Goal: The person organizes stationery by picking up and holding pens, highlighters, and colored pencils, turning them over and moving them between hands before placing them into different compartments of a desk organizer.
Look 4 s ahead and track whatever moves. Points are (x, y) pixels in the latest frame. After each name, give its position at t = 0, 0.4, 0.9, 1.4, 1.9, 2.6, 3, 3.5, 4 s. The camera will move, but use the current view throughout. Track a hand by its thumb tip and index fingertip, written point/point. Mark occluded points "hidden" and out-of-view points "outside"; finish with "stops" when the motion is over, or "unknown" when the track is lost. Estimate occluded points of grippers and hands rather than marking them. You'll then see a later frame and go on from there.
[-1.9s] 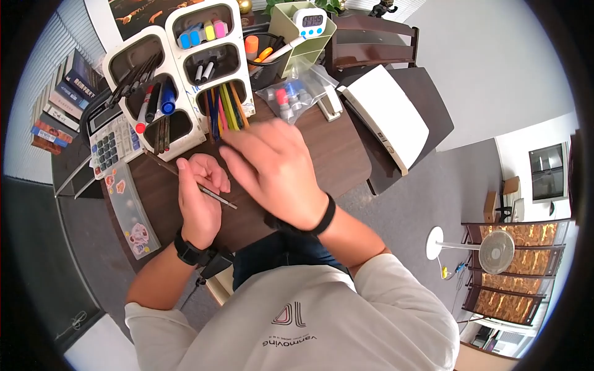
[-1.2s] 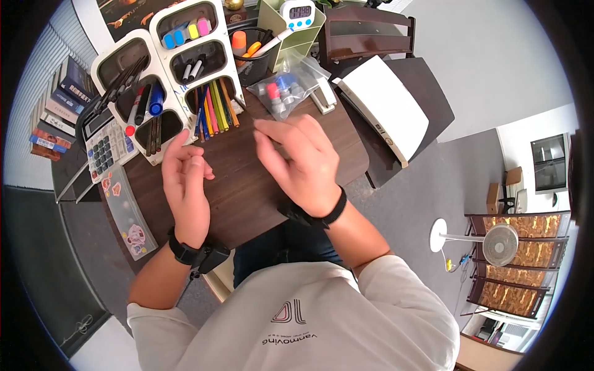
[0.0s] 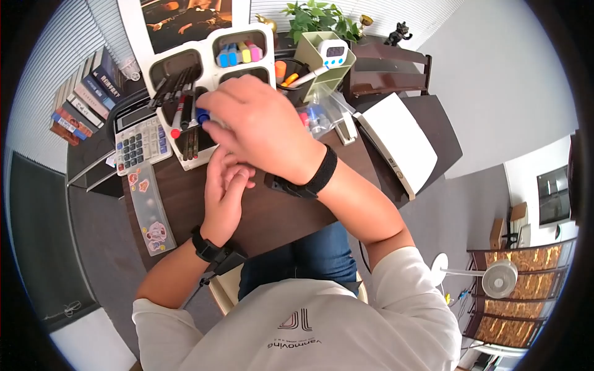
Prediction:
blue marker: (201, 111) (208, 139) (221, 183) (282, 184) (280, 193) (304, 190) (308, 191) (305, 193) (290, 199)
white marker with red cap: (178, 118) (188, 152) (208, 205) (277, 195) (288, 190) (316, 189) (319, 191) (315, 192) (314, 197)
black marker: (187, 111) (193, 141) (206, 189) (284, 197) (295, 195) (321, 191) (327, 194) (325, 194) (321, 201)
white marker with green cap: hidden hidden (195, 172) (268, 201) (274, 200) (221, 191) (176, 119) (181, 114) (187, 109)
left hand: (241, 170)/(230, 140) (205, 156)/(220, 156) (210, 178)/(232, 167) (284, 208)/(270, 194) (284, 209)/(270, 195) (216, 217)/(210, 213) (168, 133)/(162, 124) (185, 138)/(174, 122) (269, 228)/(261, 213)
right hand: (214, 126)/(206, 104) (189, 130)/(171, 117) (249, 229)/(237, 212) (268, 222)/(273, 187) (284, 208)/(280, 197) (305, 185)/(292, 176) (306, 189)/(297, 177) (301, 191)/(291, 180) (297, 202)/(282, 187)

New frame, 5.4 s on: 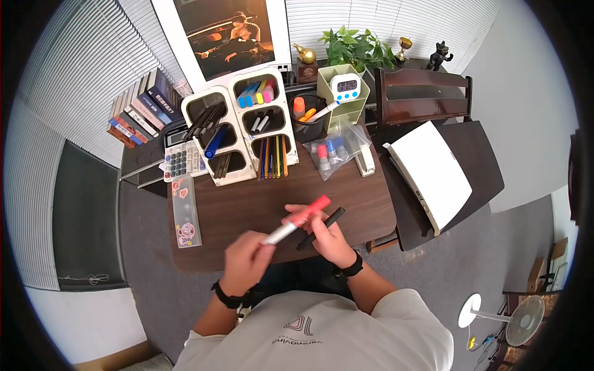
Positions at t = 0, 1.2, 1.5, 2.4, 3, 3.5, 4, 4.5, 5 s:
white marker with red cap: (296, 221) (228, 144) stops
black marker: (321, 229) (296, 234) (212, 176) (221, 147) hidden hidden hidden hidden hidden
bunch of dark pencils: (204, 122) (204, 122) (204, 122) (204, 122) (212, 118) (178, 164) (322, 221) (329, 241) (318, 234)
left hand: (272, 246)/(268, 241) (275, 251)/(269, 247) (207, 203)/(201, 213) (226, 178)/(216, 165) (223, 124)/(219, 111) (147, 191)/(149, 179) (294, 231)/(288, 211) (297, 238)/(298, 219) (353, 234)/(354, 223)
right hand: (314, 216)/(289, 209) (316, 223)/(289, 213) (314, 219)/(288, 213) (314, 218)/(289, 213) (312, 219)/(289, 215) (295, 233)/(283, 222) (314, 214)/(300, 218) (328, 224)/(330, 213) (317, 231)/(316, 219)

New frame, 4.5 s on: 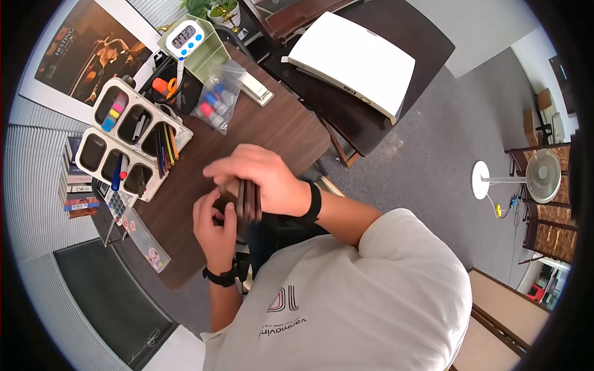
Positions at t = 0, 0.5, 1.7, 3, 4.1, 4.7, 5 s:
bunch of dark pencils: (245, 200) (239, 194) (222, 169) (255, 151) (232, 185) (240, 197) (246, 189)
left hand: (230, 207)/(218, 189) (262, 180)/(253, 168) (224, 168)/(231, 151) (88, 207)/(82, 203) (200, 218)/(196, 215) (231, 219)/(225, 209) (152, 235)/(154, 224)
right hand: (218, 189)/(213, 177) (236, 193)/(226, 183) (228, 187)/(223, 177) (232, 167)/(228, 169) (216, 198)/(207, 198) (214, 206)/(207, 201) (219, 201)/(212, 198)

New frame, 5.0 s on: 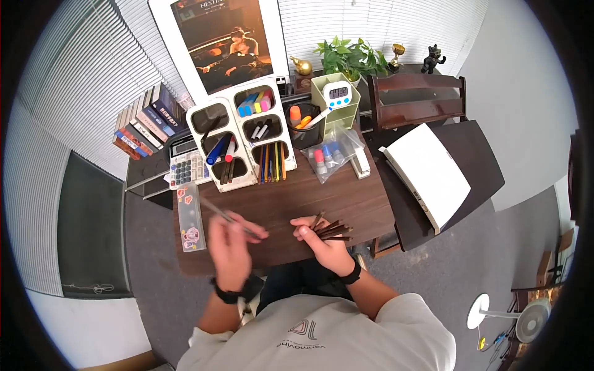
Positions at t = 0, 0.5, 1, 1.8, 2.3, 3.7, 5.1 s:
left hand: (235, 221)/(239, 214) (179, 137)/(192, 129) (298, 250)/(294, 236) (173, 219)/(173, 227) (187, 153)/(180, 163) (209, 150)/(201, 160) (210, 147)/(202, 153)

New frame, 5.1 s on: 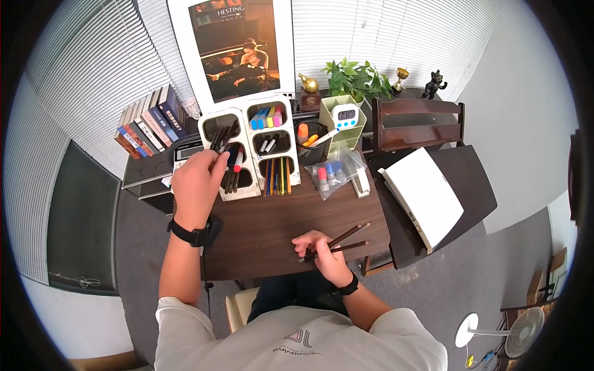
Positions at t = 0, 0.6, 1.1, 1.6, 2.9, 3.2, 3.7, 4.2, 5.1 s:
bunch of dark pencils: (335, 244) (335, 244) (335, 244) (337, 246) (338, 246) (337, 246) (338, 246) (330, 244) (219, 137)
left hand: (222, 155)/(213, 160) (223, 151)/(215, 155) (265, 220)/(259, 222) (218, 233)/(217, 233) (216, 158)/(209, 148) (218, 155)/(222, 138) (214, 157)/(215, 139) (292, 261)/(289, 252) (209, 157)/(200, 157)

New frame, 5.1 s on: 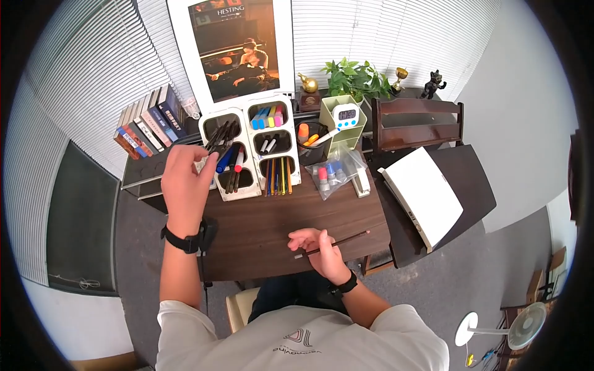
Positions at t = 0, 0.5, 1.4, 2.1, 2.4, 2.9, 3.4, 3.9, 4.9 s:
blue marker: (226, 159) (226, 159) (226, 159) (239, 194) (244, 207) (253, 227) (305, 233) (312, 229) (259, 236)
white marker with red cap: (239, 160) (239, 160) (239, 160) (239, 160) (241, 159) (238, 220) (316, 237) (318, 235) (253, 240)
black marker: hidden hidden hidden hidden hidden (245, 221) (322, 242) (322, 240) (270, 230)
white marker with green cap: hidden hidden hidden hidden hidden (259, 227) (324, 248) (324, 246) (264, 235)
left hand: (210, 157)/(202, 157) (302, 267)/(297, 259) (220, 177)/(210, 188) (244, 176)/(231, 152) (241, 164)/(236, 152) (224, 231)/(237, 224) (289, 242)/(303, 244) (297, 251)/(285, 225) (267, 236)/(270, 226)
right hand: (325, 228)/(291, 236) (325, 234)/(291, 236) (323, 232)/(291, 234) (316, 232)/(289, 233) (316, 235)/(289, 234) (289, 249)/(283, 235) (304, 238)/(295, 233) (309, 235)/(302, 222) (286, 249)/(284, 234)

